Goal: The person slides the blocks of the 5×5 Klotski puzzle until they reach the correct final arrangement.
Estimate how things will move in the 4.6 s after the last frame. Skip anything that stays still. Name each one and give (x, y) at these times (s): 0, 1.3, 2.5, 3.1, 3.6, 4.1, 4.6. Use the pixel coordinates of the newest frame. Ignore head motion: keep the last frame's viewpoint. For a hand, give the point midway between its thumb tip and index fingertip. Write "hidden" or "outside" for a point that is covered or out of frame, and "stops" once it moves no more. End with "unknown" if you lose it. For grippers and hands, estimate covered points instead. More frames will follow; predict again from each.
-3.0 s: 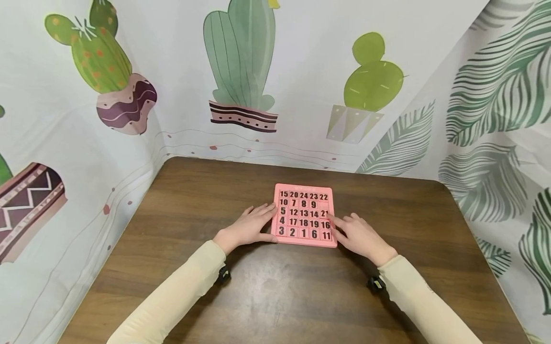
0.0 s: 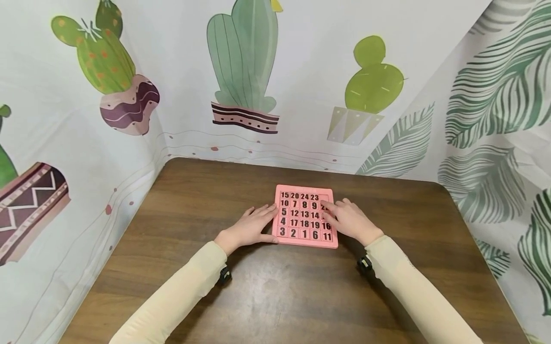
right hand: (324, 209) (329, 209) (308, 206) (316, 207) (317, 206) (305, 205) (299, 206)

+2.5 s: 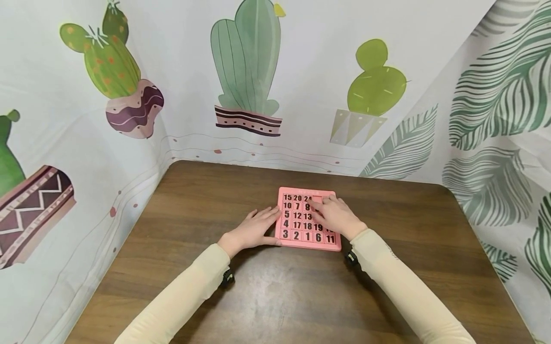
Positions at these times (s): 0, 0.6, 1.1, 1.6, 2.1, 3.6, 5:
right hand: (311, 208) (319, 209) (320, 209) (308, 207) (302, 208) (299, 206) (305, 207)

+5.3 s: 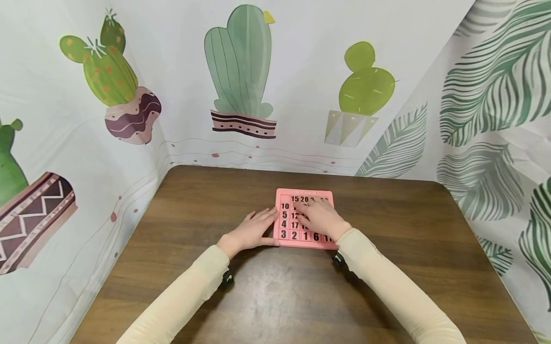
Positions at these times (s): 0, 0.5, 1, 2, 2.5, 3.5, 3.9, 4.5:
right hand: (297, 211) (290, 215) (291, 210) (292, 215) (291, 225) (291, 216) (291, 215) (292, 227)

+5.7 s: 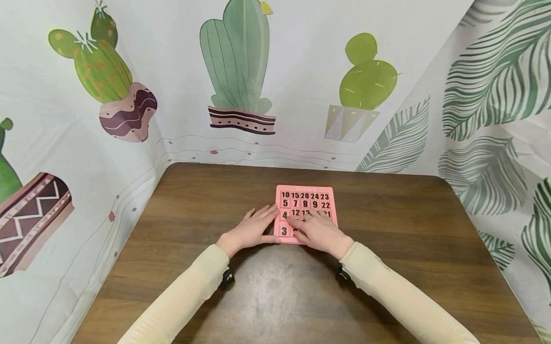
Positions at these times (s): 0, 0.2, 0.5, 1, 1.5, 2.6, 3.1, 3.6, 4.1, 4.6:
right hand: (292, 227) (291, 224) (292, 222) (294, 229) (291, 244) (290, 233) (294, 232) (298, 242) (290, 243) (288, 243)

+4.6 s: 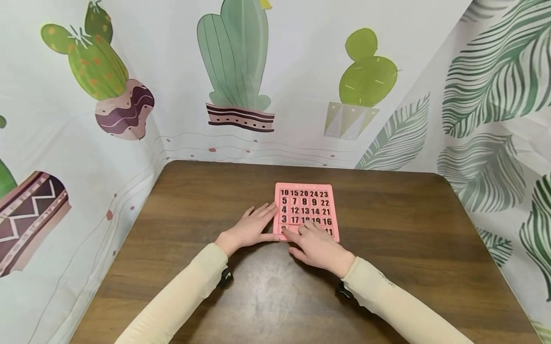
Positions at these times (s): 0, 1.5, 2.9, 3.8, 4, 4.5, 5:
pink tile number 6: hidden (317, 230) (317, 230) (309, 231) stops
right hand: (287, 242) (306, 244) (326, 245) (317, 244) (315, 244) (317, 242) (334, 242)

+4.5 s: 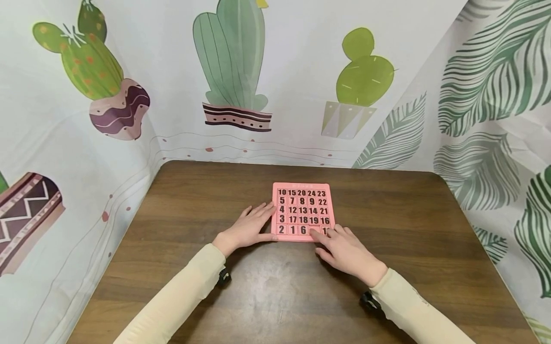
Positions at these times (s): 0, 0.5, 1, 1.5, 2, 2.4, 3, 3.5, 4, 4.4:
right hand: (315, 242) (331, 241) (334, 245) (328, 246) (323, 245) (326, 241) (330, 231) (331, 240) (333, 236) (331, 224)

